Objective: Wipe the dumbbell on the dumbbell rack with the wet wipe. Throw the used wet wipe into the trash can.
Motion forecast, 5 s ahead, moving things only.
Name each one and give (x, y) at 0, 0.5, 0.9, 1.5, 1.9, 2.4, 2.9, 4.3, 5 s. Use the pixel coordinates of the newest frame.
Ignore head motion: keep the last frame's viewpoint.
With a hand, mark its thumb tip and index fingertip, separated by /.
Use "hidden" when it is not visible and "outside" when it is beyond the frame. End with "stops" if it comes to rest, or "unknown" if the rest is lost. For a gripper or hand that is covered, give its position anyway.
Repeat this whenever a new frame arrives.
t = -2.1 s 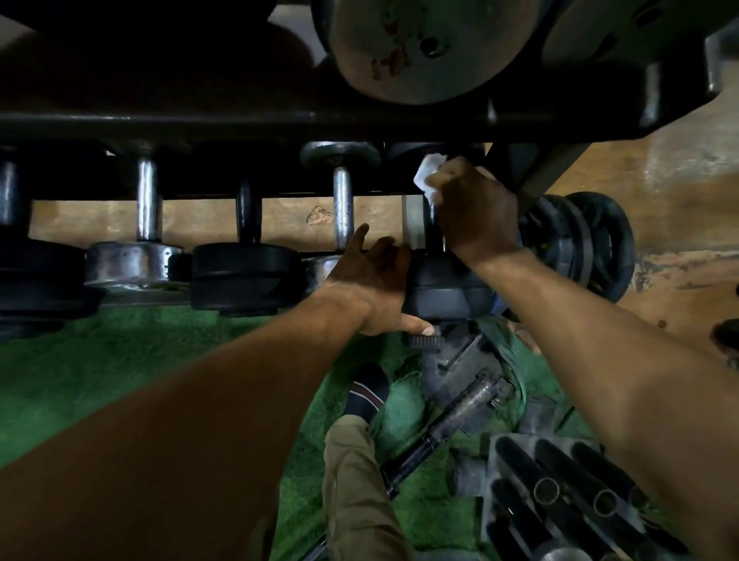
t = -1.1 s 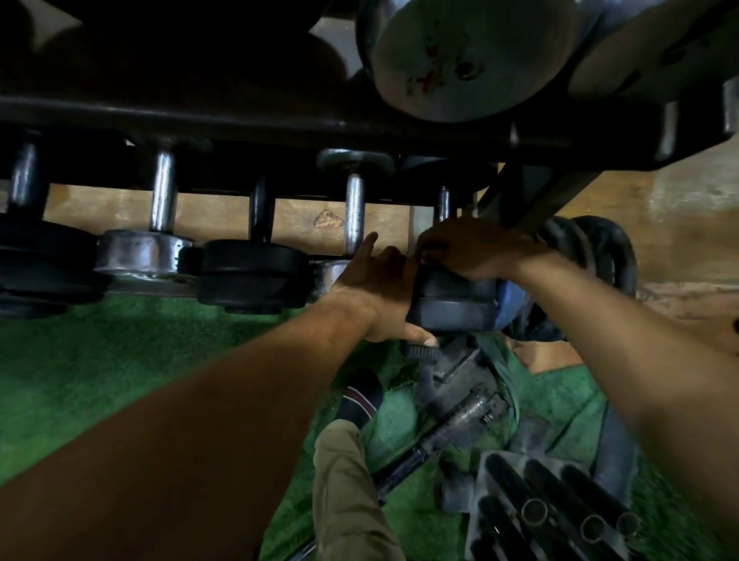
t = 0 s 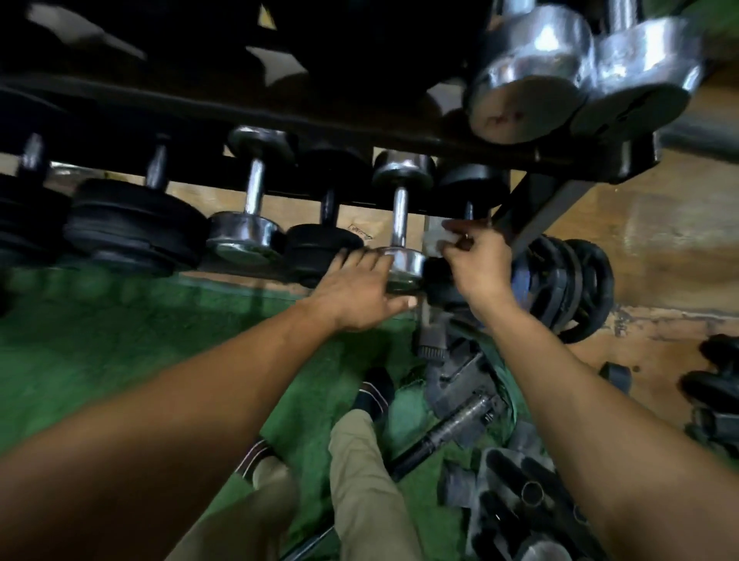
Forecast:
white wet wipe: (440, 237) outside hidden hidden hidden hidden hidden hidden hidden
left hand: (416, 296)/(393, 250) outside unknown
right hand: (440, 243)/(444, 226) (24, 248)/(11, 234) unknown

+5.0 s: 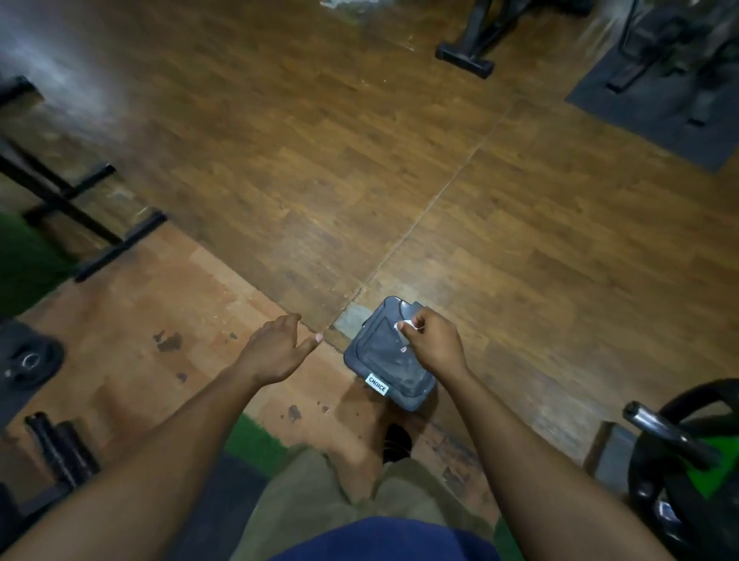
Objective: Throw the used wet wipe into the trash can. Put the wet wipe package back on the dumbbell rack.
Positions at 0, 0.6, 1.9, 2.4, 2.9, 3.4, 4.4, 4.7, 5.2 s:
white wet wipe: (404, 329) (382, 313) (384, 338) (378, 381) (380, 373) (400, 355) hidden hidden hidden
black trash can lid: (390, 354) (390, 354) (390, 354) (408, 347) (418, 339) (430, 323) (405, 341) stops
left hand: (319, 334)/(298, 313) (311, 287)/(307, 270) (343, 322)/(338, 329) (359, 335)/(353, 348) (370, 314)/(372, 330) (380, 282)/(389, 298) (345, 284)/(345, 297) (340, 279)/(342, 290) (415, 274)/(413, 264)
right hand: (404, 323)/(417, 336) (382, 305)/(390, 320) (384, 331)/(389, 343) (380, 374)/(384, 386) (382, 367)/(385, 378) (397, 355)/(407, 352) (402, 335)/(415, 330) (399, 330)/(413, 326) (474, 345)/(504, 340)

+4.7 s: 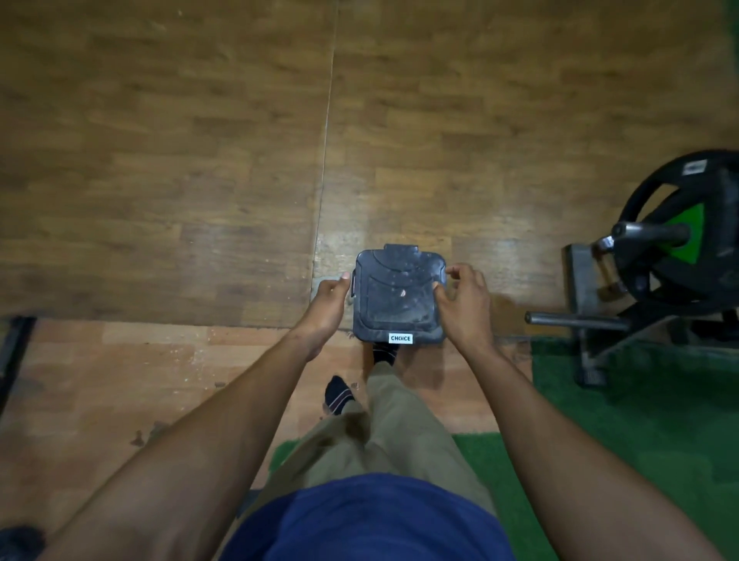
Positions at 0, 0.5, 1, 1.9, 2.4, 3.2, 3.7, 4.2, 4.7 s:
left hand: (348, 272)/(347, 280) (453, 224)/(425, 214) outside outside outside outside outside outside outside
right hand: (437, 286)/(445, 273) (541, 259)/(561, 238) outside outside outside outside outside outside outside

